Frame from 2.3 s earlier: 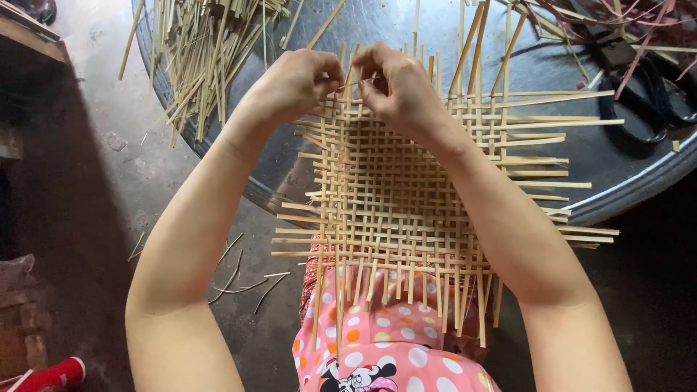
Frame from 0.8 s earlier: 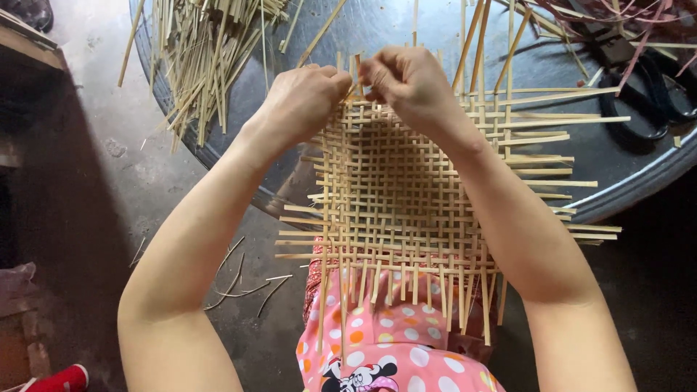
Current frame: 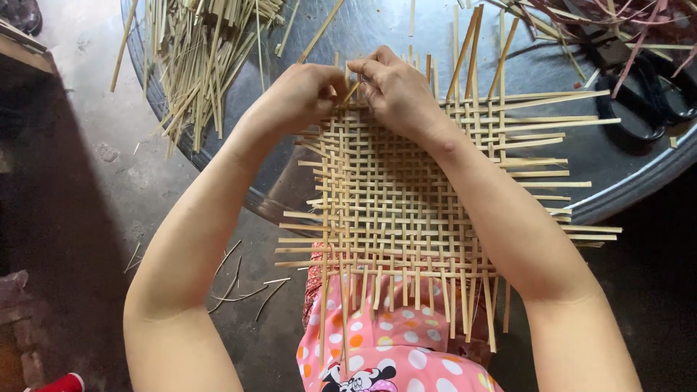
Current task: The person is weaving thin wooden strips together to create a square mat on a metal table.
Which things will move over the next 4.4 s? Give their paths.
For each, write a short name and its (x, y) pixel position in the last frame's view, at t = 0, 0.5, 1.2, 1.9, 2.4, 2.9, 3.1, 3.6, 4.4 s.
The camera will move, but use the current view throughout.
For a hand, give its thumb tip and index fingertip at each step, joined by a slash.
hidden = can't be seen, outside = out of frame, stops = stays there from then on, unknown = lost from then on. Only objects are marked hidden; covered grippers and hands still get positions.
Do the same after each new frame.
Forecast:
left hand: (327, 102)/(341, 104) (333, 103)/(339, 104) (329, 100)/(331, 102) (327, 98)/(330, 99) (331, 99)/(324, 97) (335, 93)/(311, 114) (338, 94)/(312, 112) (329, 93)/(321, 106) (323, 92)/(330, 74)
right hand: (362, 84)/(351, 61) (362, 78)/(349, 46) (370, 88)/(366, 95) (371, 89)/(368, 85) (371, 100)/(370, 101) (368, 99)/(374, 99) (365, 107)/(376, 104) (368, 114)/(379, 106) (373, 112)/(376, 104)

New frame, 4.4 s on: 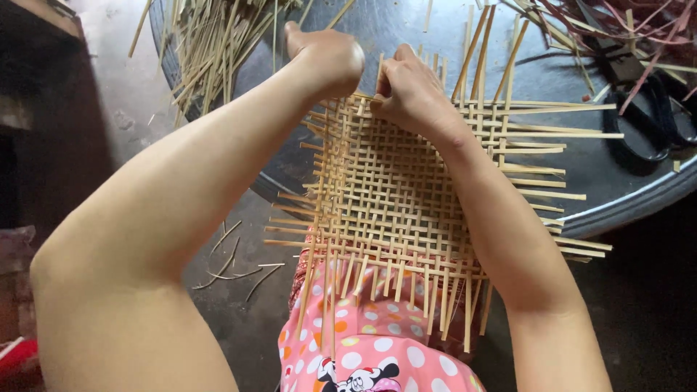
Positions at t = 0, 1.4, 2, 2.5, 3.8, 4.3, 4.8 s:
left hand: (334, 83)/(344, 66) (258, 58)/(298, 95) (353, 93)/(318, 90) (360, 92)/(335, 95) (357, 97)/(336, 110) (332, 72)/(340, 85) (272, 71)/(273, 77)
right hand: (380, 107)/(384, 100) (380, 106)/(390, 103) (382, 114)/(390, 105) (381, 110)/(390, 106) (370, 99)/(377, 96) (371, 85)/(377, 94) (370, 92)/(379, 105)

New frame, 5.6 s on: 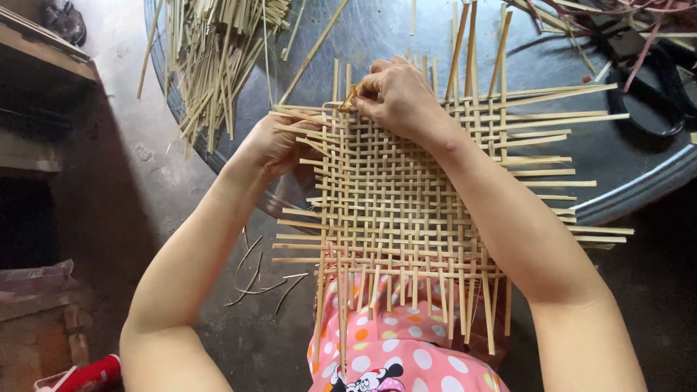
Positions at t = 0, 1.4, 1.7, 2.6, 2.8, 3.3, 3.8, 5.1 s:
left hand: (329, 125)/(335, 126) (334, 105)/(339, 97) (335, 103)/(341, 103) (252, 79)/(265, 68) (341, 139)/(349, 137) (338, 107)/(342, 110) (339, 106)/(335, 107) (330, 108)/(332, 108)
right hand: (353, 100)/(366, 109) (362, 97)/(371, 104) (362, 102)/(370, 103) (380, 101)/(371, 108) (379, 97)/(366, 102) (358, 104)/(366, 100) (369, 100)/(367, 102) (347, 119)/(352, 112)

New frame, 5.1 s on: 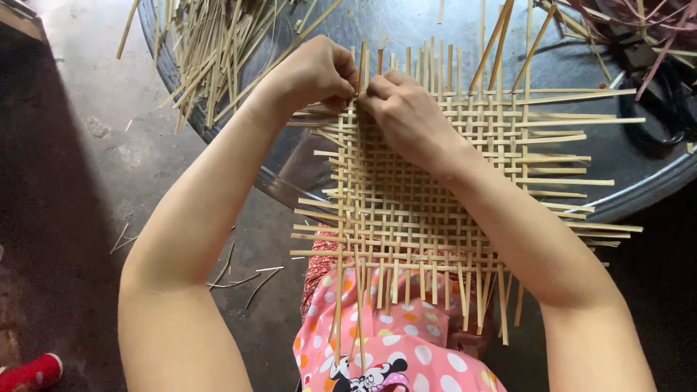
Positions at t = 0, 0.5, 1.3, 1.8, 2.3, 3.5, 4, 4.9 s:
left hand: (347, 94)/(351, 94) (325, 106)/(327, 120) (368, 102)/(370, 103) (354, 106)/(365, 100) (337, 86)/(351, 69) (344, 95)/(354, 102) (368, 82)/(358, 88) (347, 139)/(345, 108)
right hand: (363, 107)/(368, 100) (374, 103)/(359, 95) (396, 102)/(379, 107) (395, 88)/(387, 82) (397, 91)/(388, 67) (396, 93)/(392, 80) (379, 101)/(381, 91) (389, 102)/(388, 93)

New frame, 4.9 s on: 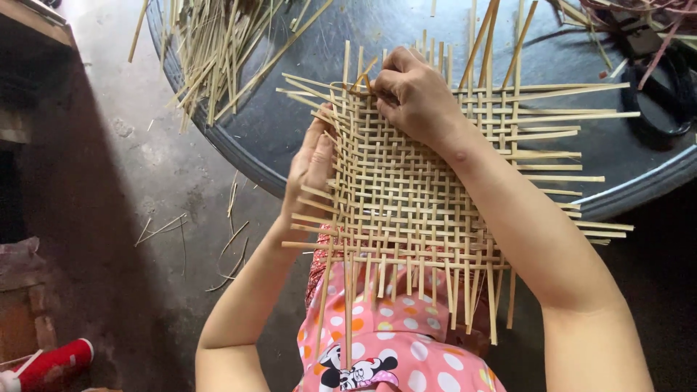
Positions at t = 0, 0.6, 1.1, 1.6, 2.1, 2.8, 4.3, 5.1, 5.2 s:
long thin bamboo strip: hidden hidden hidden hidden hidden hidden (190, 23) (402, 9) (417, 7)
left hand: (328, 137)/(331, 106) (303, 127)/(324, 107) (305, 111)/(330, 90) (292, 61)/(297, 52) (350, 82)/(334, 92) (338, 88)/(324, 80) (151, 65)/(152, 78) (382, 47)/(378, 50) (381, 60)/(377, 61)
right hand: (378, 100)/(377, 92) (375, 94)/(380, 93) (377, 94)/(379, 92) (379, 96)/(385, 94) (379, 91)/(384, 91) (377, 91)/(381, 90) (400, 106)/(378, 96) (402, 110)/(386, 89) (406, 105)/(397, 103)

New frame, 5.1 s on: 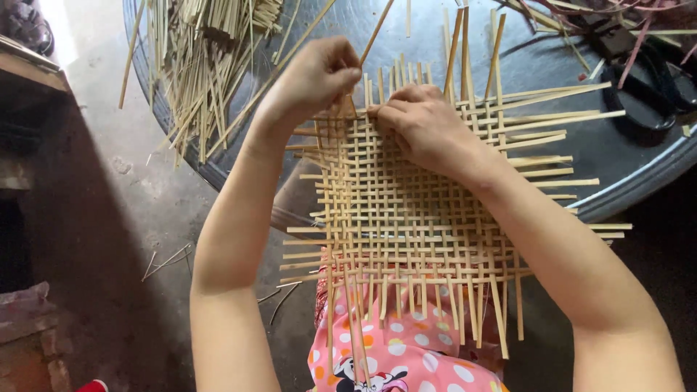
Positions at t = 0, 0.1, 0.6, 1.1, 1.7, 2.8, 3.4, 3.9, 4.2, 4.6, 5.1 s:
long thin bamboo strip: (374, 37) (388, 34) (402, 28) (363, 29) (408, 46) (411, 52) (317, 19) (377, 24) (362, 18) (393, 42) (371, 43)
left hand: (359, 74)/(355, 78) (359, 86)/(356, 88) (360, 67)/(369, 59) (349, 79)/(341, 80) (341, 104)/(339, 107) (341, 110)/(339, 109) (303, 33)/(311, 35) (345, 56)/(351, 57) (346, 59)/(349, 57) (363, 89)/(367, 81) (334, 80)/(335, 84)
right hand: (385, 131)/(368, 112) (389, 125)/(381, 124) (388, 119)/(377, 121) (381, 126)/(354, 110) (373, 121)/(350, 109) (375, 127)/(350, 113) (382, 129)/(357, 110) (383, 128)/(359, 115) stops

